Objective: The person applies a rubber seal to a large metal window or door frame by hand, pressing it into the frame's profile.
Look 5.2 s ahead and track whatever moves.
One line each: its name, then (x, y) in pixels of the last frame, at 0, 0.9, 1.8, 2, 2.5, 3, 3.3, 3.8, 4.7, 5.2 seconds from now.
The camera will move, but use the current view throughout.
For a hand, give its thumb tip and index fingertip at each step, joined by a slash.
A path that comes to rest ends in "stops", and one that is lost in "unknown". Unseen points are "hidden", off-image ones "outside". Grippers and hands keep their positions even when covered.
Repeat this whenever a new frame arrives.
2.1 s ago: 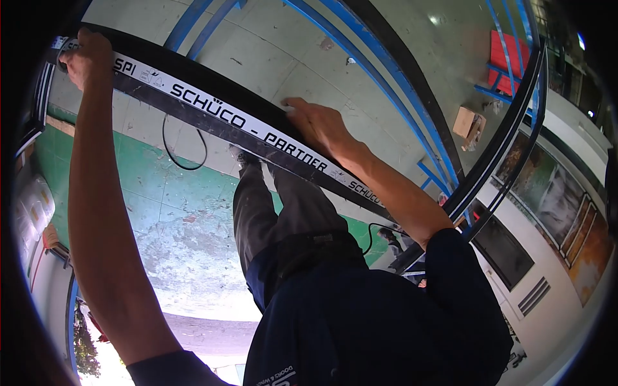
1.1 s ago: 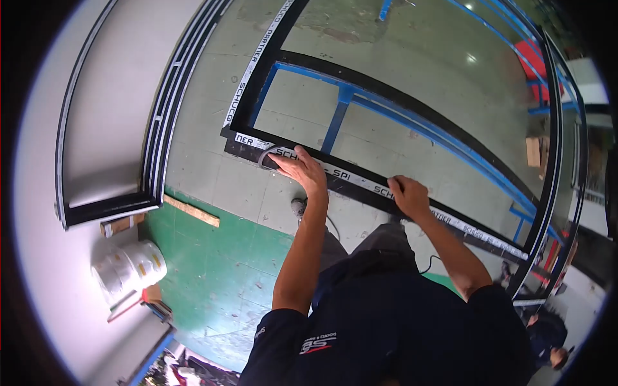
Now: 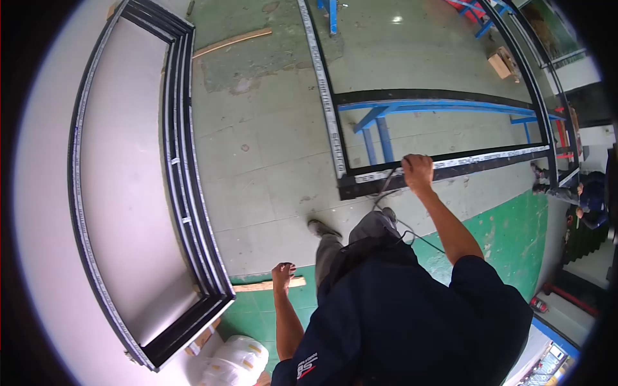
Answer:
black rubber seal strip: (384, 188) outside stops
metal snips: hidden hidden hidden hidden hidden (338, 1) (338, 1) (338, 1) (338, 1) outside
left hand: (289, 264)/(292, 264) (197, 189)/(201, 194) (194, 43)/(196, 47) (197, 40)/(195, 43) outside outside outside outside outside outside
right hand: (404, 161)/(406, 161) (396, 142)/(398, 147) outside outside outside outside outside outside (327, 7)/(328, 7) outside

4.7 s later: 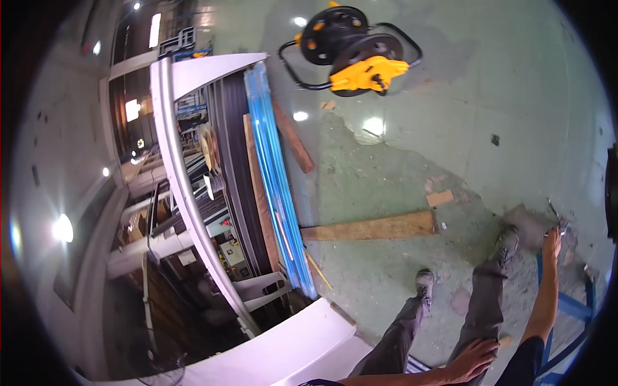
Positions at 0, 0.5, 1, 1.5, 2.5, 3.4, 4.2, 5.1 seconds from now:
metal snips: (557, 218) (434, 343) outside outside outside hidden hidden hidden
left hand: (486, 364)/(493, 355) (402, 380)/(417, 357) outside outside unknown
right hand: (548, 235)/(549, 232) (429, 356)/(432, 350) outside outside outside unknown

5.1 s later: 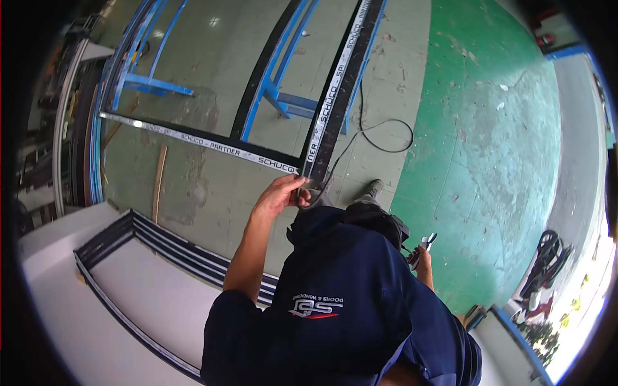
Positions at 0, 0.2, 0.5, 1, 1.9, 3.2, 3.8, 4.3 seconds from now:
black rubber seal strip: (317, 197) (293, 148) (292, 136) (293, 133) (298, 141) (288, 138) stops
metal snips: (424, 246) (448, 218) (463, 188) (437, 173) (433, 128) (317, 158) stops
left hand: (302, 178)/(307, 183) (285, 177)/(286, 178) (294, 162)/(286, 156) (294, 160)/(290, 158) (296, 159)/(294, 158) stops
right hand: (420, 245)/(417, 250) (443, 218)/(441, 224) (458, 184)/(456, 190) (432, 176)/(431, 182) (430, 132)/(431, 140) (328, 167)/(332, 164) stops

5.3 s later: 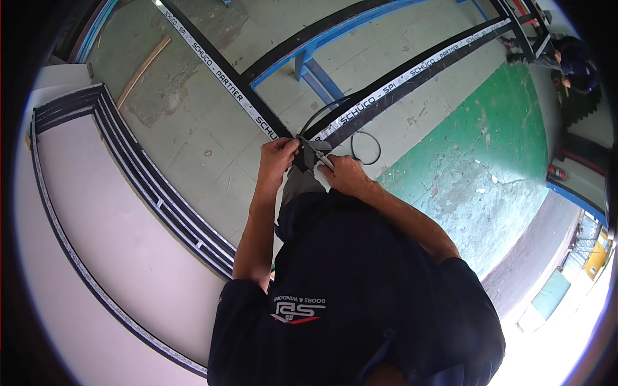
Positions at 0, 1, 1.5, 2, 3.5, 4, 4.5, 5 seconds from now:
black rubber seal strip: (314, 118) (312, 120) hidden hidden (296, 110) (316, 106) (315, 109) (313, 109)
metal snips: (318, 154) (284, 177) (254, 166) (260, 137) hidden hidden hidden hidden
left hand: (297, 141)/(298, 147) (306, 207)/(313, 207) (264, 172)/(273, 175) (267, 141)/(270, 144) (295, 130)/(295, 127) (305, 129)/(305, 129) stops
right hand: (320, 168)/(328, 165) (308, 187)/(310, 190) (310, 119)/(314, 115) (310, 120)/(316, 115) (310, 121)/(309, 119) (320, 120)/(321, 116) stops

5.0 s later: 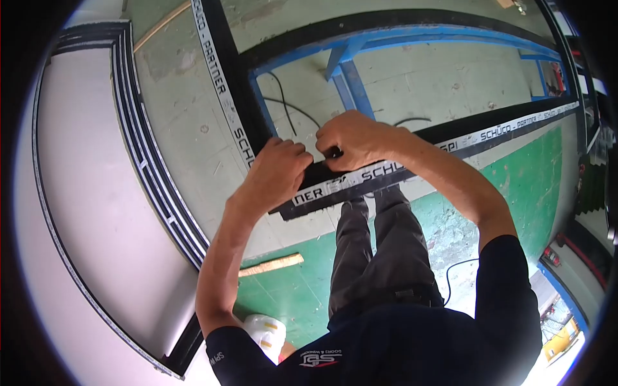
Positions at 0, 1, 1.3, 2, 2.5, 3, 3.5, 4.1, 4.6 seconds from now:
black rubber seal strip: (323, 160) (319, 161) (325, 158) (332, 156) (332, 157) (402, 126) (397, 128) (324, 155) (302, 180)
left hand: (299, 169)/(301, 167) (303, 172)/(299, 171) (306, 172)/(305, 169) (303, 172)/(305, 168) (302, 171)/(304, 172) (291, 175)/(293, 175) (287, 177)/(290, 174) (278, 159)/(282, 145) (307, 169)/(304, 174)
right hand: (333, 162)/(335, 153) (328, 170)/(325, 161) (328, 170)/(320, 161) (326, 170)/(321, 161) (324, 170)/(322, 163) (325, 171)/(321, 163) (325, 170)/(321, 162) (321, 170)/(322, 156) (333, 161)/(338, 158)

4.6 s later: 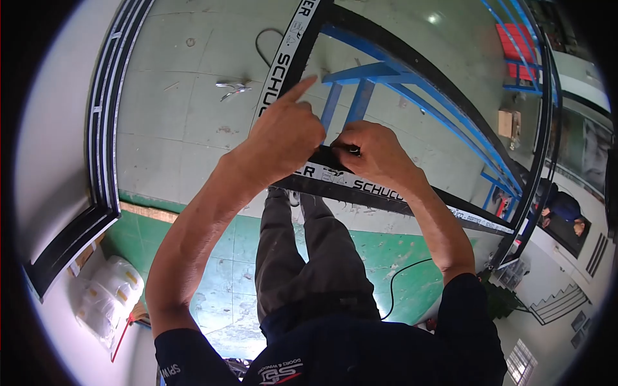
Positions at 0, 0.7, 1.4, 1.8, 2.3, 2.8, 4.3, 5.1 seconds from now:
black rubber seal strip: (338, 151) (346, 154) (381, 153) (384, 155) (371, 167) (373, 167) (378, 169) (358, 157)
left hand: (312, 142)/(305, 145) (323, 147)/(318, 141) (337, 153)/(323, 147) (339, 154)/(327, 150) (346, 159)/(333, 153) (349, 157)/(337, 152) (364, 164)/(350, 158) (297, 47)/(278, 51)
right hand: (339, 152)/(343, 152) (359, 161)/(365, 160) (395, 168)/(402, 166) (402, 174)/(406, 161) (395, 176)/(393, 173) (396, 176)/(395, 176) (401, 178)/(403, 176) (356, 163)/(360, 159)

